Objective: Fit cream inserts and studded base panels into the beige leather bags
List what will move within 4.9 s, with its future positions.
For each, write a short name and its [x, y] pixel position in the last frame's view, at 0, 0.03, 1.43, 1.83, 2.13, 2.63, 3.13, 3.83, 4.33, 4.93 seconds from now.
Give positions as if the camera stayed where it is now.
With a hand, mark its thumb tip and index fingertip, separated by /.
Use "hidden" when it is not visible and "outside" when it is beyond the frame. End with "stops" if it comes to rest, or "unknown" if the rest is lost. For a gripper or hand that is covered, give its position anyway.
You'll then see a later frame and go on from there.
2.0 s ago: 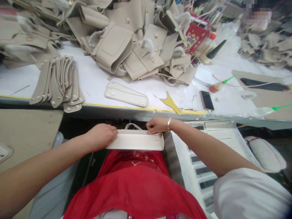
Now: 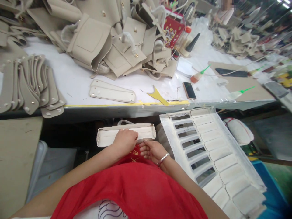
beige leather bag with cream insert: [126, 135] [126, 135] [125, 133] [123, 133] [122, 133] [125, 135] [127, 137] [134, 138] stops
yellow plastic forked tool: [157, 96] [157, 96] [157, 96] [157, 96] [157, 96] [157, 96] [158, 95] [162, 135] [158, 129] [156, 128]
left hand: [137, 139]/[134, 141] [137, 139]/[134, 141] [107, 140]/[105, 143] [100, 140]/[99, 143] [95, 140]/[95, 144] [131, 140]/[132, 124] [146, 145]/[146, 128] [152, 113]/[151, 120] [154, 117]/[153, 124] [148, 128]/[144, 133]
right hand: [144, 139]/[140, 146] [144, 139]/[140, 145] [123, 140]/[118, 145] [113, 140]/[108, 147] [105, 142]/[98, 149] [142, 133]/[138, 141] [160, 100]/[164, 96] [167, 132]/[165, 134] [152, 120]/[155, 124] [147, 125]/[150, 126]

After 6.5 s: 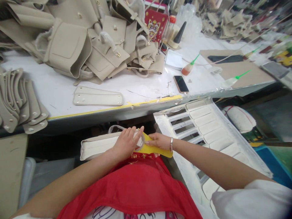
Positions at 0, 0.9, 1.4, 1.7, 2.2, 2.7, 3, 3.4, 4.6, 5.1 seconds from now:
beige leather bag with cream insert: [112, 146] [112, 145] [107, 145] [111, 143] [113, 142] [119, 141] [117, 144] [112, 143] [112, 143] [107, 144]
yellow plastic forked tool: [152, 146] [155, 127] [108, 128] [99, 126] [75, 128] [85, 127] [99, 128] [105, 142] [73, 174] [72, 178]
left hand: [137, 142]/[143, 128] [139, 147]/[138, 127] [75, 143]/[80, 132] [65, 144]/[87, 135] [63, 144]/[83, 137] [76, 145]/[87, 142] [82, 139]/[91, 134] [75, 146]/[85, 140] [67, 143]/[88, 135] [61, 147]/[80, 137]
right hand: [144, 143]/[147, 145] [149, 120]/[150, 118] [110, 130]/[117, 129] [100, 128]/[98, 123] [63, 144]/[77, 136] [70, 143]/[84, 138] [82, 138]/[95, 136] [104, 141]/[111, 139] [75, 166]/[80, 168] [74, 177]/[82, 176]

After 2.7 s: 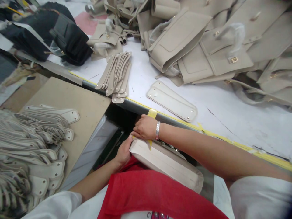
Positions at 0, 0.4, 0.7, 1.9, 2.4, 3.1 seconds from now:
beige leather bag with cream insert: [166, 165] [164, 167] [160, 160] [161, 160] [159, 161] [162, 159]
yellow plastic forked tool: [148, 129] [159, 139] [165, 170] [120, 160] [118, 166] [122, 157]
left hand: [131, 136]/[138, 137] [139, 136]/[146, 135] [132, 138]/[138, 135] [127, 128]/[143, 133] [124, 133]/[138, 132] [123, 131]/[138, 131]
right hand: [131, 135]/[139, 133] [140, 136]/[147, 138] [161, 165]/[166, 164] [123, 154]/[124, 155] [121, 168]/[122, 165] [125, 155]/[124, 155]

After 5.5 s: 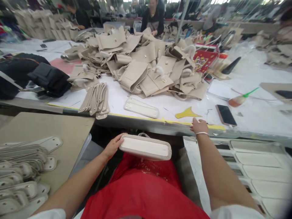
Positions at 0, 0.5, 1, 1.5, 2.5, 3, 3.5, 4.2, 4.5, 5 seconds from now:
beige studded base panel: [141, 109] [141, 109] [141, 109] [141, 109] [153, 119] [140, 147] [140, 146] [142, 146] stops
left hand: [124, 139]/[126, 134] [127, 137]/[129, 135] [124, 136]/[129, 134] [126, 127]/[129, 122] [139, 119]/[137, 120] [127, 146]/[124, 149] [129, 143]/[124, 148] [165, 160]/[167, 141] [166, 158]/[168, 144] [167, 159]/[168, 145]
right hand: [190, 119]/[186, 122] [169, 147]/[165, 143] [165, 144]/[162, 142] [163, 127]/[162, 125] [177, 129]/[176, 129] [168, 151]/[173, 158] stops

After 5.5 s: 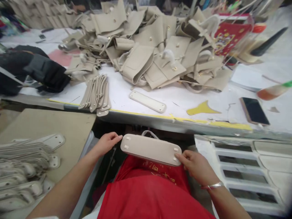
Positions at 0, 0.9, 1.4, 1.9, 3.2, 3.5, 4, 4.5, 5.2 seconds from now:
beige leather bag with cream insert: [151, 152] [146, 148] [150, 152] [149, 151] [150, 150] [147, 150] [153, 151] [150, 152] [151, 151]
beige studded base panel: [151, 150] [137, 144] [138, 148] [137, 147] [141, 146] [141, 147] [153, 148] [151, 151] [151, 150]
left hand: [124, 136]/[119, 142] [123, 140]/[118, 145] [123, 140]/[118, 145] [123, 140]/[117, 144] [123, 142]/[118, 143] [125, 144]/[123, 135] [143, 158]/[147, 139] [143, 160]/[151, 143] [145, 148]/[149, 140]
right hand: [176, 153]/[183, 164] [140, 152]/[145, 135] [123, 149]/[126, 136] [121, 149]/[125, 135] [125, 153]/[128, 134] [154, 164]/[157, 137] [160, 164]/[161, 142] [159, 166]/[159, 143] [156, 147]/[156, 141]

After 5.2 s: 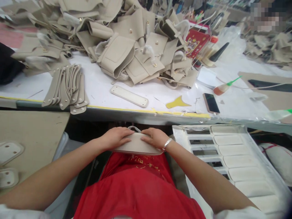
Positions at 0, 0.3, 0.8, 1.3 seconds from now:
left hand: [131, 142]/[134, 134] [129, 153]/[133, 133] [133, 147]/[133, 134] [115, 143]/[118, 131]
right hand: [141, 140]/[140, 134] [142, 155]/[141, 134] [137, 140]/[142, 136] [151, 147]/[152, 134]

